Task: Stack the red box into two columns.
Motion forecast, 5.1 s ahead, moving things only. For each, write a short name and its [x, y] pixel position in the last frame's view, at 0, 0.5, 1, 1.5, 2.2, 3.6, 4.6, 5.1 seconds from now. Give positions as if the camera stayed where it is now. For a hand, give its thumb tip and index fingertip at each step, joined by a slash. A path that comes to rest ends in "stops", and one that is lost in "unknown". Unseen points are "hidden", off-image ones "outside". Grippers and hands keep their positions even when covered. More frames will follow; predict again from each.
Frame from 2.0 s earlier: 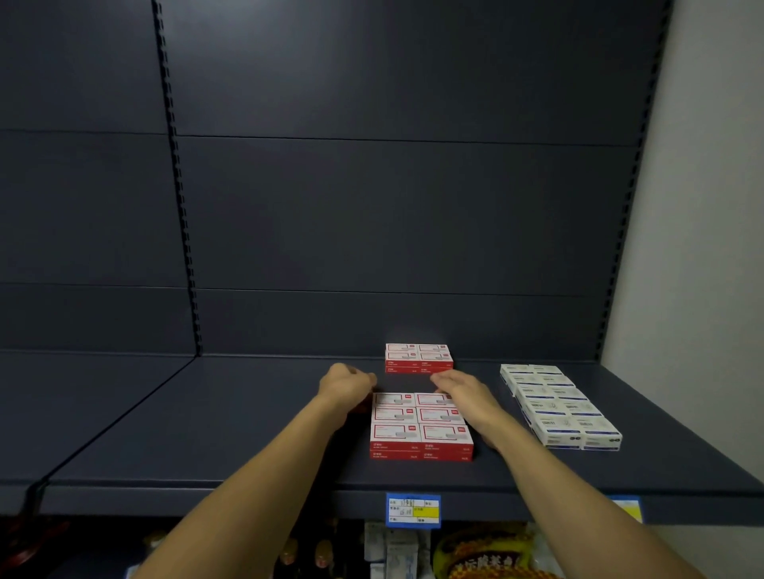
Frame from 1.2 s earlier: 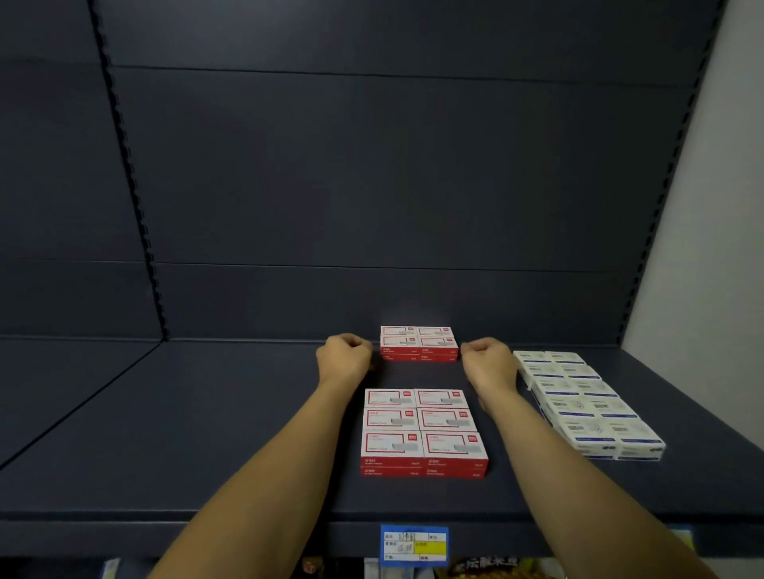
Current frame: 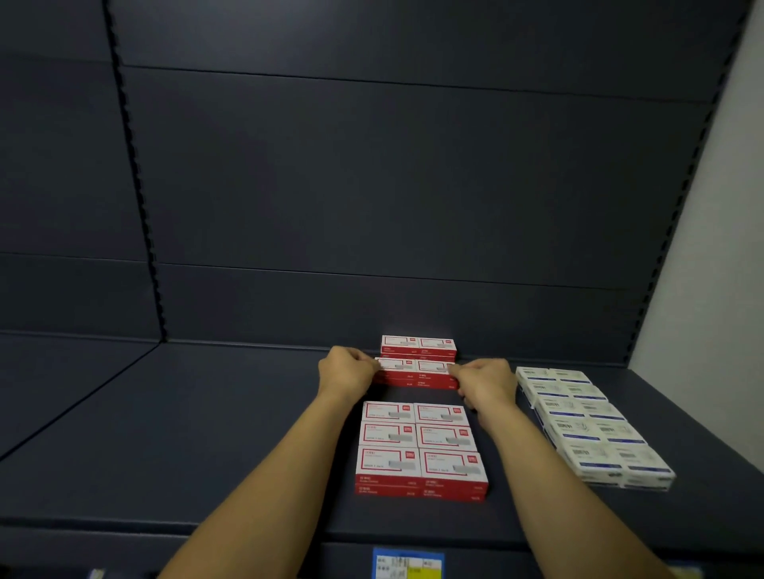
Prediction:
bunch of red and white boxes: [417, 372] [417, 390] stops
bunch of red and white boxes: [418, 346] [418, 346] [418, 346] [418, 346] [418, 346] [416, 347] [413, 370] [413, 378]
left hand: [375, 362]/[376, 369] [378, 384]/[370, 388] [376, 390]/[367, 397] [374, 391]/[363, 399] [355, 364]/[363, 362] [384, 337]/[382, 341] [380, 360]/[371, 365] [381, 374]/[367, 374]
right hand: [448, 366]/[452, 378] [455, 390]/[462, 398] [452, 399]/[463, 406] [453, 402]/[459, 407] [474, 363]/[472, 373] [447, 341]/[448, 350] [446, 363]/[450, 371] [446, 376]/[451, 387]

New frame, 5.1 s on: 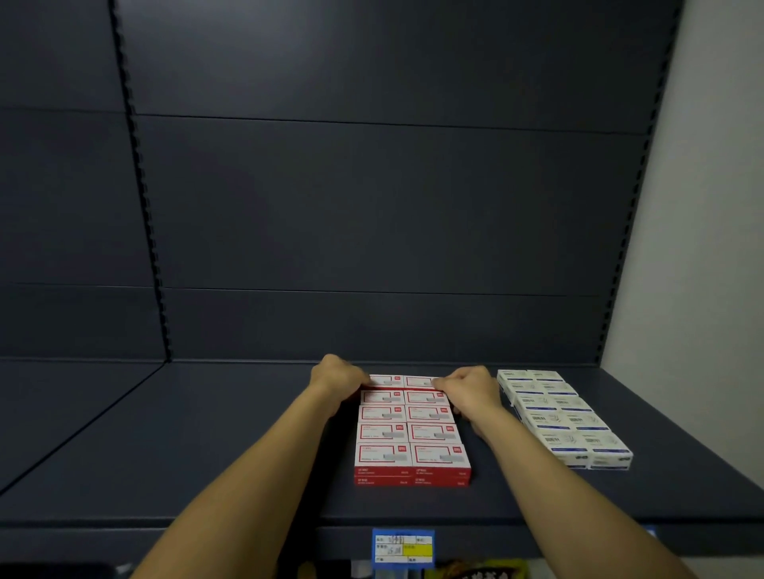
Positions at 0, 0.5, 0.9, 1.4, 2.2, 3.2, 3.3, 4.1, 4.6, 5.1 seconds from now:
left hand: [374, 381]/[361, 382] [369, 381]/[361, 386] [350, 389]/[354, 407] [375, 440]/[359, 450] [378, 478]/[371, 445] [344, 403]/[353, 415] [345, 401]/[355, 411] [351, 384]/[358, 391] [354, 385]/[358, 395] [373, 385]/[371, 404]
right hand: [433, 380]/[439, 390] [439, 383]/[441, 389] [440, 392]/[451, 401] [449, 450]/[470, 431] [453, 485]/[458, 446] [461, 399]/[458, 404] [455, 398]/[454, 403] [446, 393]/[444, 396] [445, 394]/[441, 399] [451, 410]/[458, 409]

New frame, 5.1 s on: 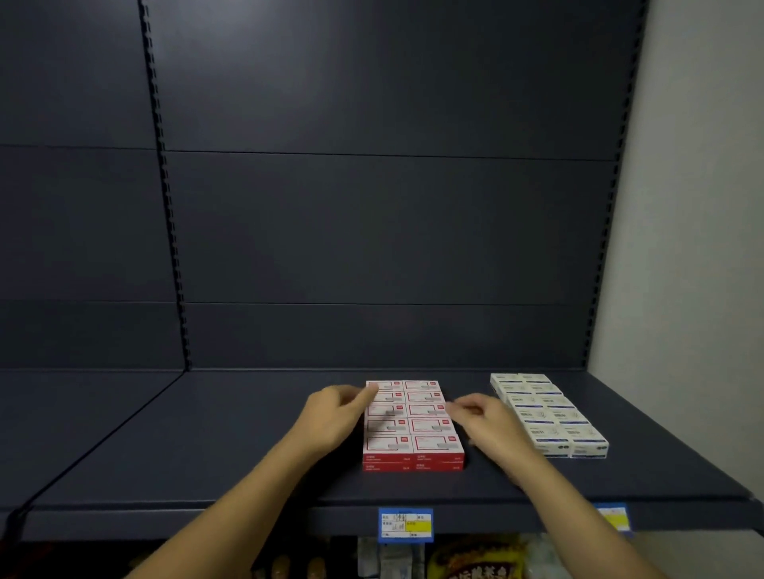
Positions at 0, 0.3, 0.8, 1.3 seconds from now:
left hand: [377, 384]/[375, 402] [394, 469]/[379, 416] [385, 463]/[369, 411] [385, 459]/[369, 413]
right hand: [446, 407]/[453, 407] [431, 461]/[448, 418] stops

